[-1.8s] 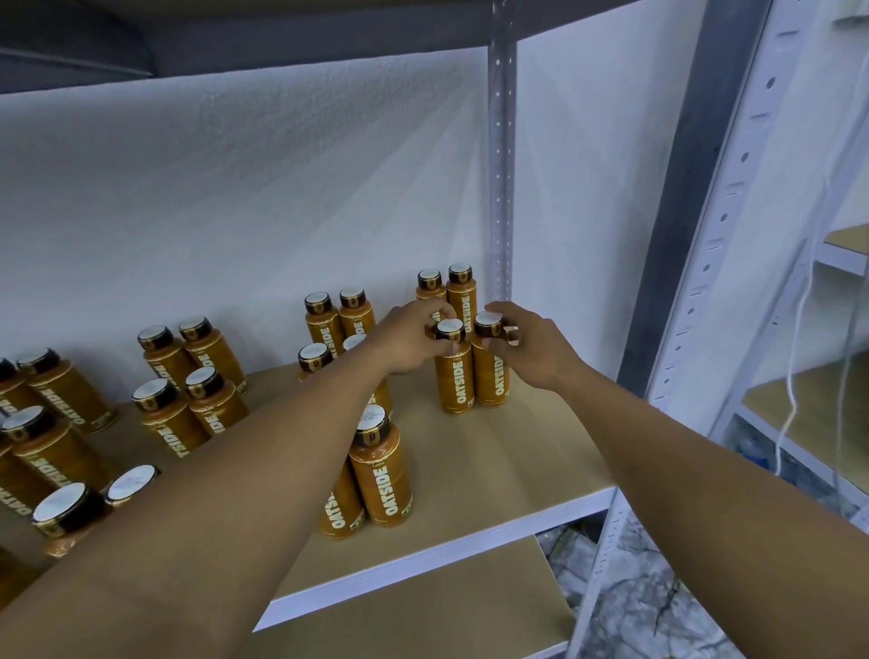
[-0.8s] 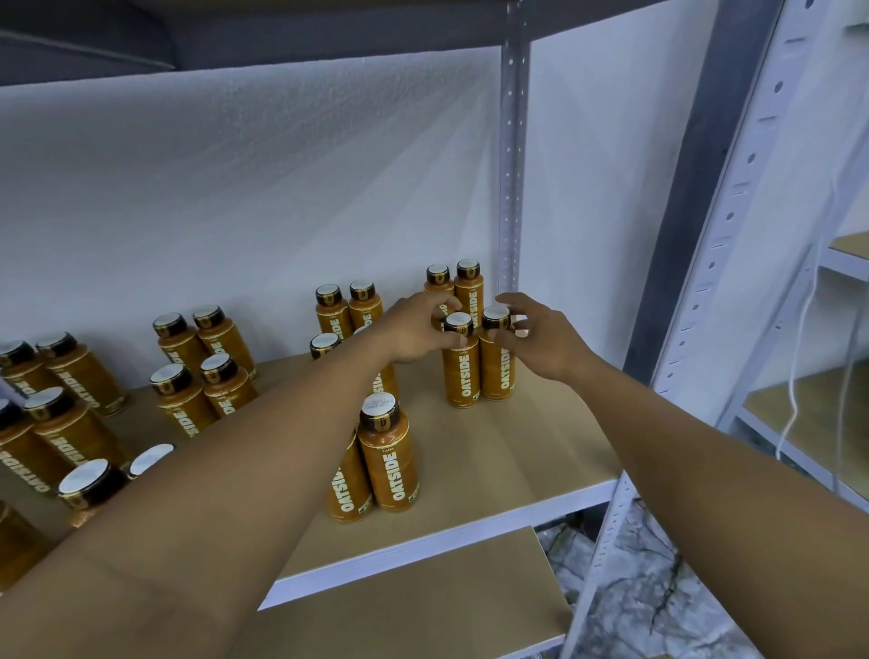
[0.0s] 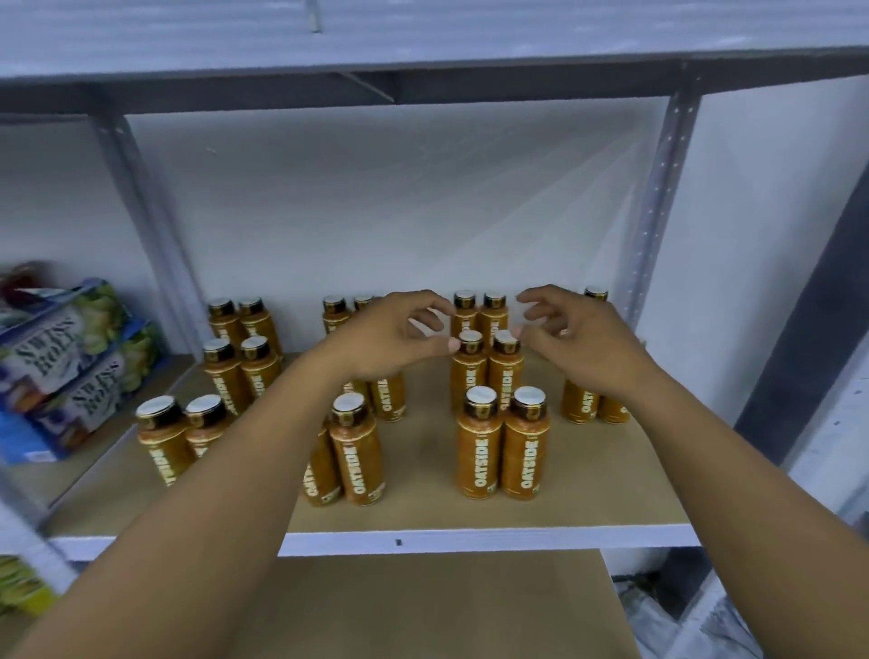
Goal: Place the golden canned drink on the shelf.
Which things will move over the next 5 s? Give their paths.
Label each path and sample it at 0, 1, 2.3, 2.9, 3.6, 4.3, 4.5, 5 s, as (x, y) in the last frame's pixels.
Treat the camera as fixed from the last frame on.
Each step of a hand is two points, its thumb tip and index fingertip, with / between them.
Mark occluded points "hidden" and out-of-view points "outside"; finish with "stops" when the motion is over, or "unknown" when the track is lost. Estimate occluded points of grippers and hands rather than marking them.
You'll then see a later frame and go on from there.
golden Oatside bottle: (319, 465) (287, 452) (287, 456) (282, 454) (284, 454) (288, 451) stops
golden Oatside bottle: (357, 450) (335, 450) (330, 453) (321, 453) (326, 452) (331, 449) stops
left hand: (462, 337)/(460, 310) (314, 428)/(321, 389) (299, 441)/(300, 389) (289, 442)/(289, 389) stops
right hand: (515, 322)/(516, 294) (334, 427)/(339, 387) (326, 435)/(339, 386) (315, 435)/(330, 391) (316, 434)/(333, 388) stops

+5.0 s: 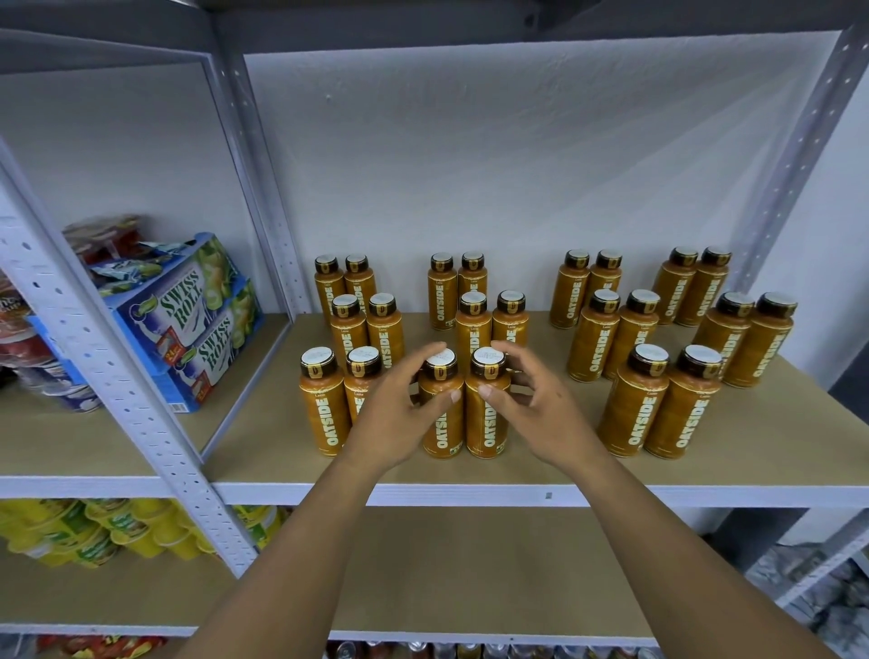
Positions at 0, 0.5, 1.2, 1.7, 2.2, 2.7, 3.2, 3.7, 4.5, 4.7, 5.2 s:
golden Oatside bottle: (472, 325) (472, 325) (472, 325) (472, 328) (450, 330) (445, 330) (444, 331) (444, 331) (444, 331) (444, 330) (432, 337)
golden Oatside bottle: (511, 321) (511, 321) (511, 321) (507, 326) (486, 327) (480, 328) stops
left hand: (453, 391)/(443, 340) (460, 356)/(446, 304) (480, 306)/(482, 267) (480, 317)/(484, 290) (459, 320)/(463, 295) (453, 322)/(458, 294) (452, 321)/(457, 294) (452, 321)/(456, 294) (452, 321)/(457, 293) (453, 322)/(455, 293) (429, 281)/(433, 257)
right hand: (482, 384)/(494, 339) (500, 346)/(500, 315) (508, 295)/(510, 261) (501, 314)/(504, 286) (479, 319)/(484, 291) (474, 318)/(479, 292) (473, 319)/(478, 292) (473, 319)/(477, 293) (473, 321)/(476, 295) (469, 317)/(477, 289) (482, 281)/(490, 259)

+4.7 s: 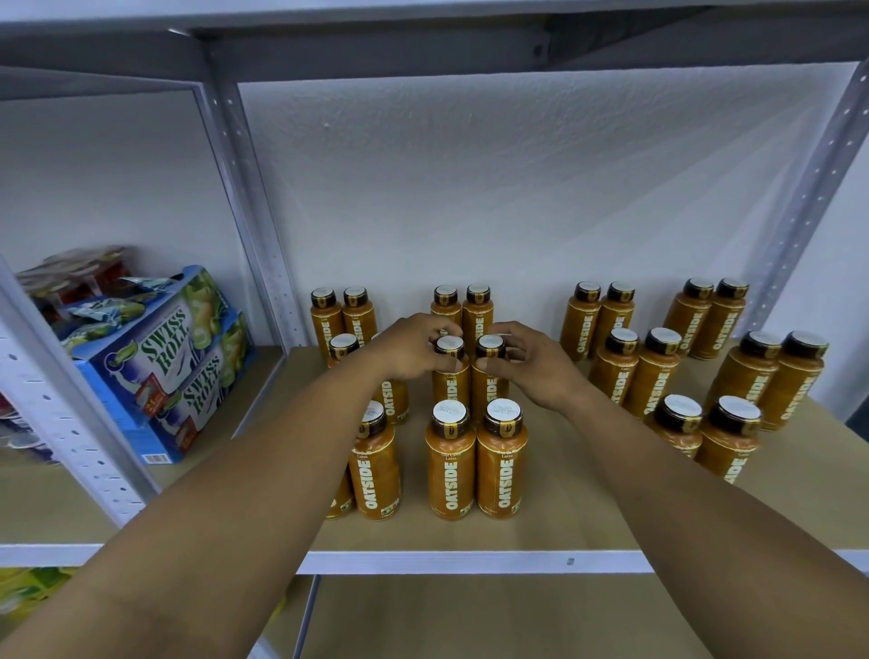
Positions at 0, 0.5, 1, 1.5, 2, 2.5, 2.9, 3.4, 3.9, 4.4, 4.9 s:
golden Oatside bottle: (451, 374) (428, 385) stops
golden Oatside bottle: (489, 374) (471, 374) stops
golden Oatside bottle: (341, 496) (341, 496) (341, 496) (302, 469) (300, 466) (276, 470) (259, 471) (258, 473) (260, 471) (263, 469) (262, 464)
golden Oatside bottle: (375, 462) (375, 462) (375, 462) (369, 463) (367, 463) (345, 463) (332, 462) (326, 466) stops
left hand: (461, 364)/(462, 331) (437, 327)/(440, 299) (329, 393)/(338, 359) (325, 440)/(332, 395) (322, 450)/(321, 393) (298, 454)/(287, 392) (279, 455)/(269, 399) (272, 456)/(260, 397) (270, 453)/(259, 397) stops
right hand: (478, 360)/(485, 328) (494, 326)/(502, 300) (371, 383)/(376, 333) (347, 442)/(355, 388) (350, 444)/(357, 391) (329, 448)/(343, 391) (315, 450)/(331, 393) (305, 452)/(326, 395) stops

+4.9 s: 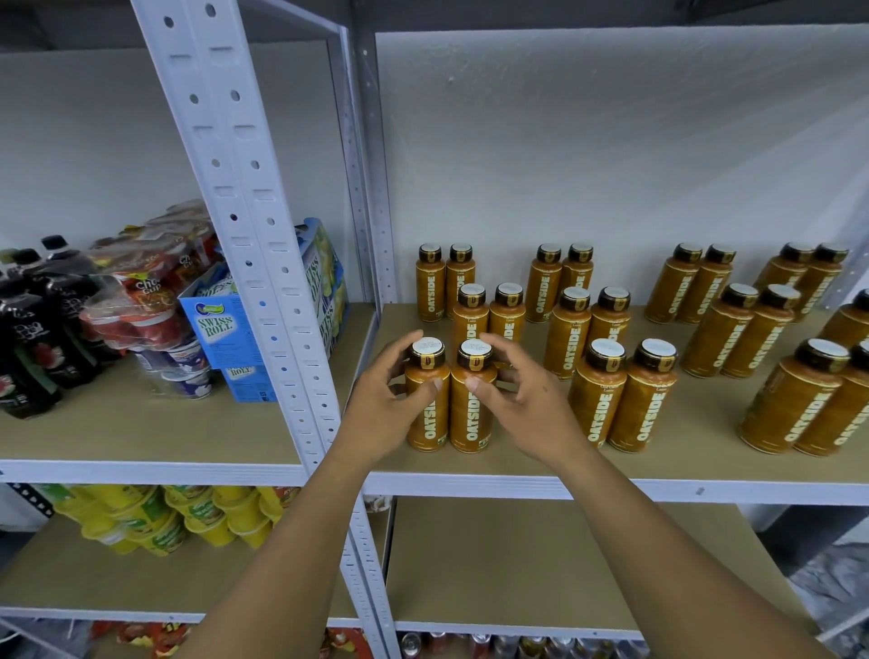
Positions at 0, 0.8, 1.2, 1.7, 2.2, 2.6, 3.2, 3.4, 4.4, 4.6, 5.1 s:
golden Oatside bottle: (470, 315) (470, 315) (470, 315) (470, 315) (470, 315) (472, 321) (469, 321) (458, 321) (436, 321) stops
golden Oatside bottle: (506, 314) (506, 314) (506, 314) (506, 314) (506, 314) (508, 326) (506, 326) (496, 326) (472, 321) stops
left hand: (435, 379)/(421, 330) (435, 380)/(420, 330) (435, 379)/(420, 330) (431, 290)/(423, 260) (488, 284)/(486, 248) (473, 316)/(476, 284) (473, 313)/(472, 285) (461, 315)/(463, 285) (442, 314)/(440, 281) stops
right hand: (470, 378)/(482, 331) (470, 378)/(480, 330) (470, 377)/(479, 328) (495, 301)/(496, 270) (513, 281)/(512, 250) (507, 310)/(498, 282) (504, 312)/(497, 285) (494, 311)/(487, 285) (471, 313)/(462, 285) stops

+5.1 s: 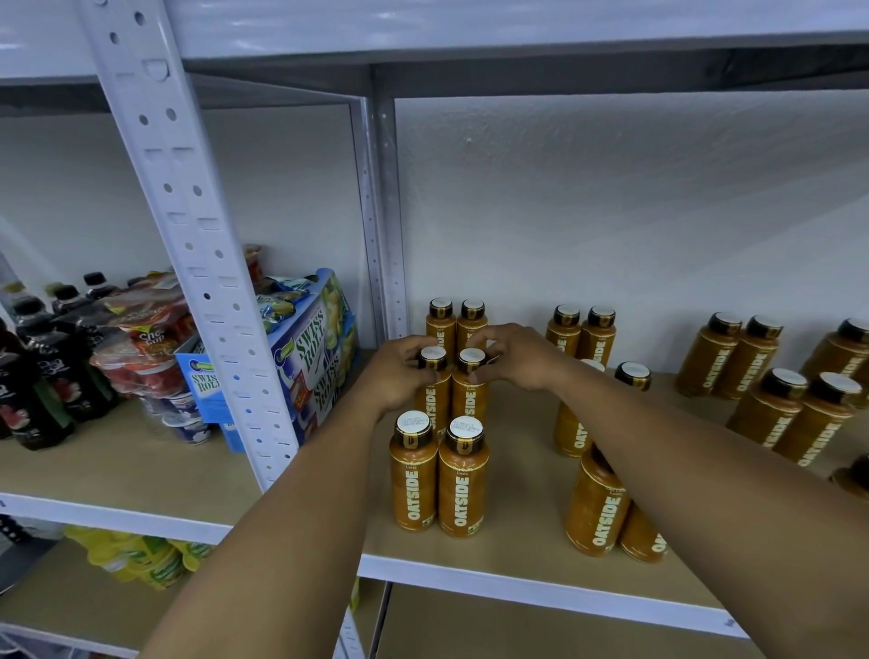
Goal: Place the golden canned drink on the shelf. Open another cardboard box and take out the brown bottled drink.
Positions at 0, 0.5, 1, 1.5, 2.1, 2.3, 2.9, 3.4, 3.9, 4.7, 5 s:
left hand: (439, 378)/(440, 341) (444, 373)/(436, 333) (466, 346)/(460, 311) (590, 356)/(583, 306) outside outside outside outside outside outside outside
right hand: (469, 380)/(464, 349) (473, 376)/(471, 342) (501, 357)/(505, 331) (655, 368)/(649, 329) outside outside outside outside outside unknown

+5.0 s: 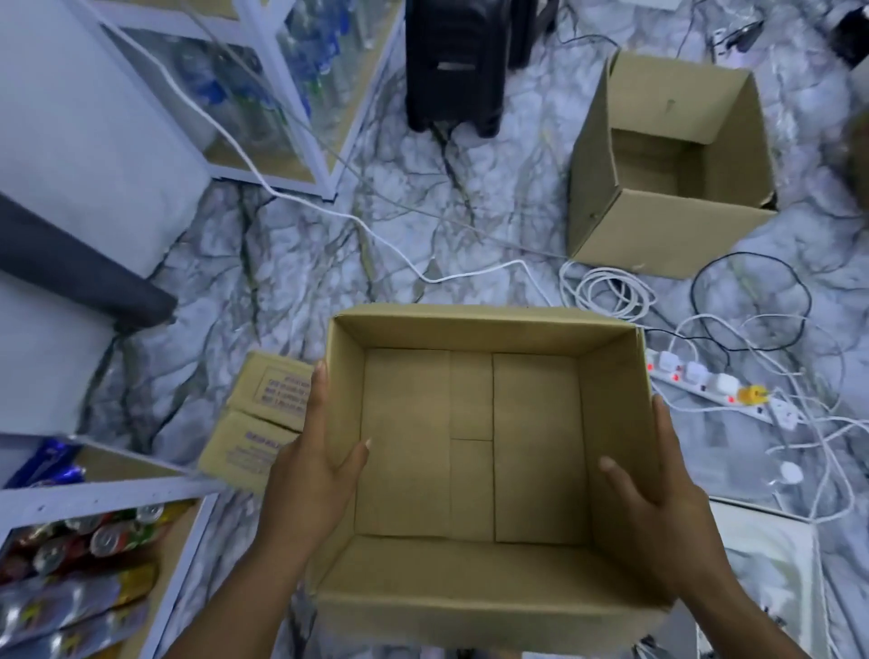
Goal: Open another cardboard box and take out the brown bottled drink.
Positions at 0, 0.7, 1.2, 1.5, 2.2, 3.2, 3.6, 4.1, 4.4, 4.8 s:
empty open cardboard box: (485, 469) (507, 311) (481, 333) (489, 309) stops
cardboard box with purple print: (265, 421) (265, 421) (265, 421) (265, 421) (265, 421) (319, 433) (317, 434) (303, 434) stops
left hand: (373, 438)/(313, 363) (440, 261)/(419, 206) (429, 292)/(412, 251) (439, 272)/(421, 232) (372, 286)/(360, 279) (217, 436)/(199, 431) (221, 439)/(204, 435) (197, 431)/(167, 442) (206, 433)/(144, 442) (212, 450)/(170, 465)
right hand: (606, 462)/(659, 394) (582, 295)/(620, 256) (539, 312)/(567, 285) (545, 291)/(574, 267) (443, 249)/(443, 246) (238, 388)/(224, 383) (243, 383)/(223, 383) (221, 381)/(207, 363) (229, 384)/(198, 351) (249, 374)/(234, 349)

